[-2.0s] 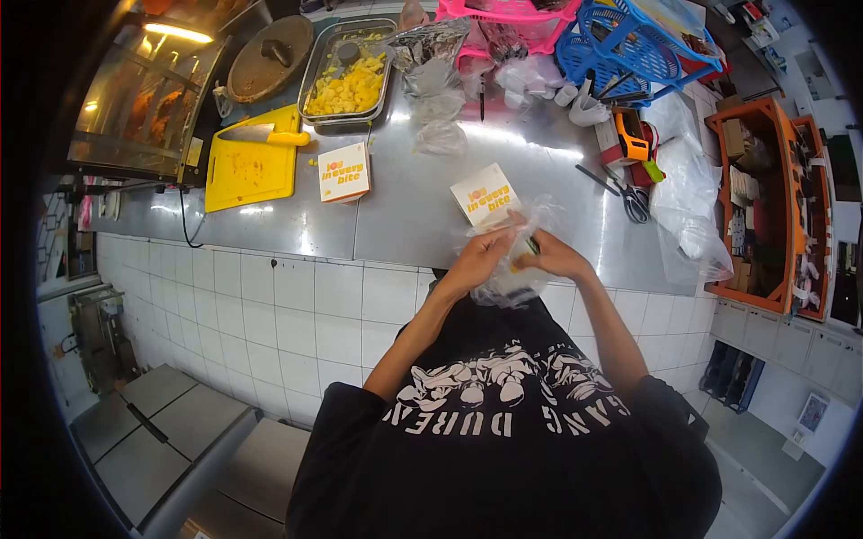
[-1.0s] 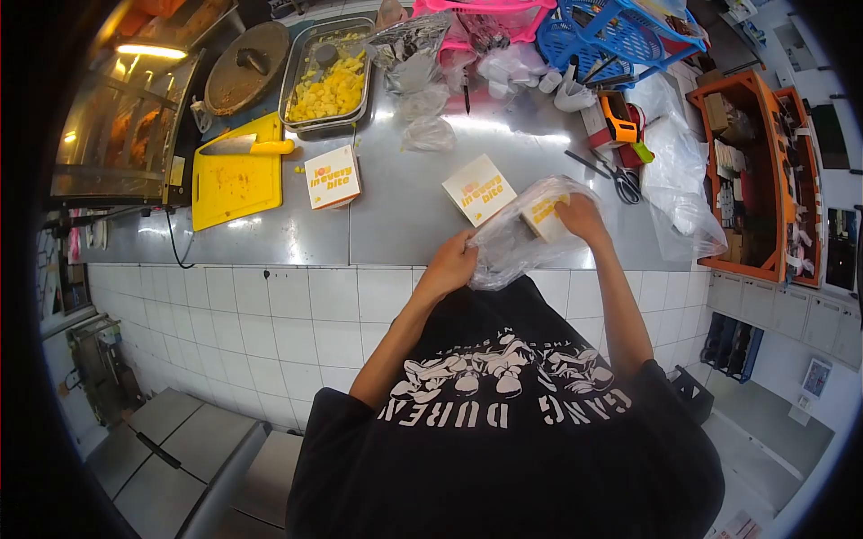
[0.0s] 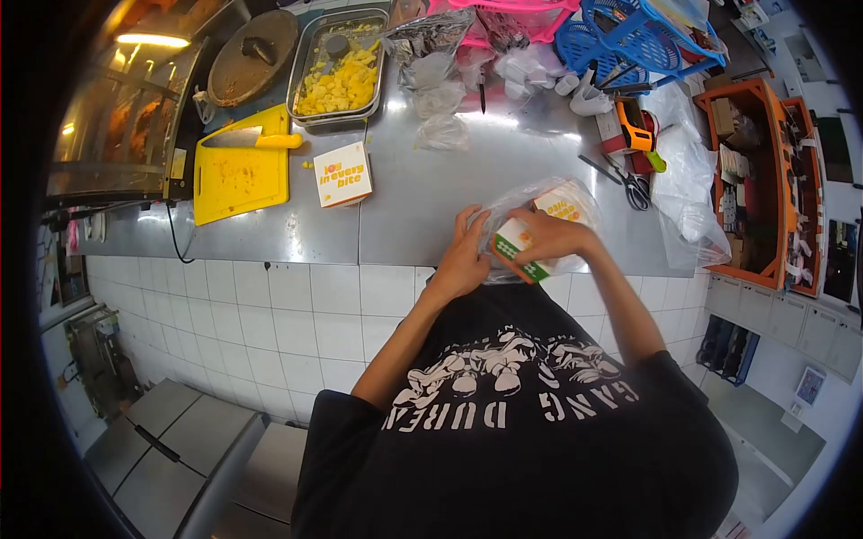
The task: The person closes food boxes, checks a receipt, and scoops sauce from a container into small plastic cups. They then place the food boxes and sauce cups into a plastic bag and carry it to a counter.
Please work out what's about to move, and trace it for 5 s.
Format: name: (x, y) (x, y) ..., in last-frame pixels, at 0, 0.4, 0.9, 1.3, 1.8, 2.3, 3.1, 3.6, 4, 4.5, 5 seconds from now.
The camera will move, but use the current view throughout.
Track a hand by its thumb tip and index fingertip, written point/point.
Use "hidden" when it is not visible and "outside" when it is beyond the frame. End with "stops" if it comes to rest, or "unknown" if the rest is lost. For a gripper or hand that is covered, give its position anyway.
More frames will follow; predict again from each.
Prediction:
clear plastic bag: (539, 226) (531, 227) (519, 236) (516, 239) (519, 226) (502, 210) (538, 230) (507, 221) (525, 217) stops
white food box with yellow lettering: (523, 248) (505, 212) (487, 234) stops
white food box with yellow lettering: (343, 174) (343, 174) (343, 174) (350, 184) (490, 216) (501, 223) (557, 216) (505, 228) (531, 220) stops
left hand: (480, 252)/(487, 211) (476, 254)/(486, 212) (469, 252)/(452, 228) (461, 254)/(458, 245) (445, 224)/(461, 222) (462, 201)/(456, 185) (499, 199)/(504, 210) (482, 192)/(481, 199) (425, 266)/(415, 228) (272, 312)/(281, 310) (294, 344)/(302, 341)
right hand: (520, 260)/(517, 215) (485, 227)/(514, 200) (377, 216)/(380, 172) (367, 213)/(352, 167) (494, 264)/(498, 210) (513, 255)/(510, 210) (600, 239)/(587, 228) (530, 248)/(523, 194) (604, 190)/(589, 170) (267, 300)/(269, 288) (333, 323)/(346, 317)

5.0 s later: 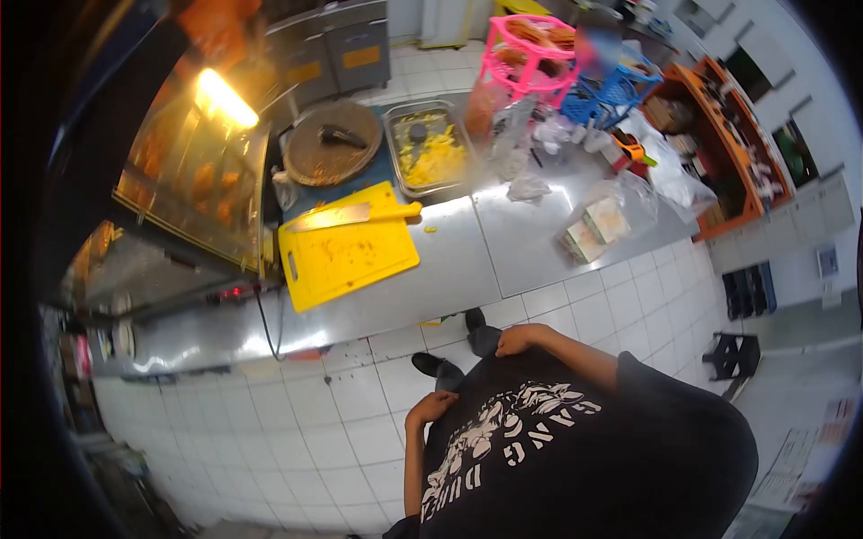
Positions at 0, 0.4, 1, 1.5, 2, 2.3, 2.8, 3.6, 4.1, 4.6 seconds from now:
white food box with yellow lettering: (615, 213) (617, 209) (621, 202) (632, 202) (645, 200) (645, 200) (645, 200) (623, 225) (609, 230) (609, 230)
white food box with yellow lettering: (584, 241) (584, 241) (597, 234) (611, 223) (625, 207) (625, 207) (625, 207) (590, 241) (577, 243) (577, 243)
white food box with yellow lettering: (607, 220) (607, 220) (607, 211) (619, 211) (630, 207) (630, 207) (630, 207) (609, 223) (603, 229) (603, 229)
left hand: (455, 398)/(457, 397) (475, 359)/(473, 357) (567, 235)/(558, 242) (585, 232)/(570, 227) (569, 235)/(560, 231) (579, 252)/(575, 253) (576, 229)/(561, 232) (585, 241)/(577, 242) (593, 361)/(584, 366) (563, 485)/(565, 488)
right hand: (497, 356)/(500, 352) (624, 268)/(618, 267) (625, 213)/(621, 210) (622, 223)/(613, 223) (575, 141)/(581, 130) (578, 160)/(574, 150) (630, 201)/(619, 204) (630, 210)/(616, 213) (625, 296)/(625, 299) (644, 331)/(645, 335)

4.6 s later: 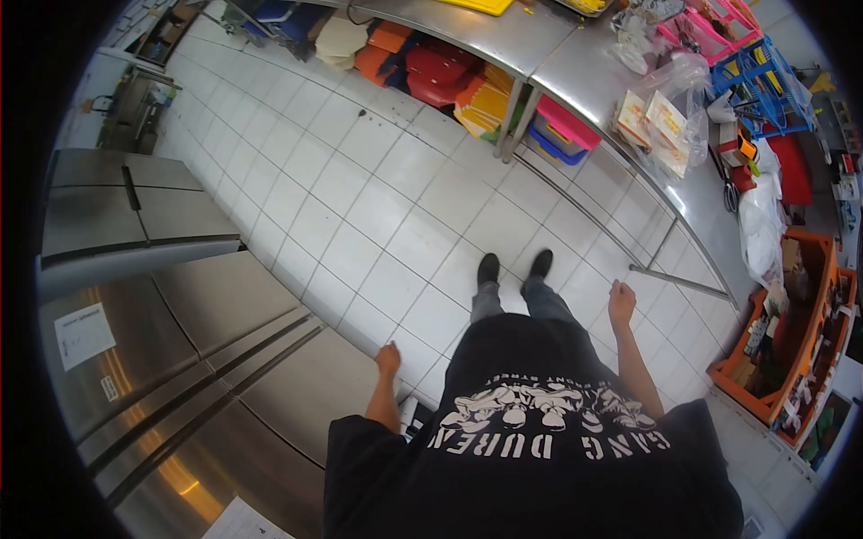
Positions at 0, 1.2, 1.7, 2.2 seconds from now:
left hand: (395, 341)/(393, 350) (613, 385)/(597, 378) (658, 333)/(648, 318) (743, 342)/(738, 335)
right hand: (617, 280)/(614, 293) (631, 395)/(635, 389) (643, 419)/(642, 419) (687, 389)/(684, 391)

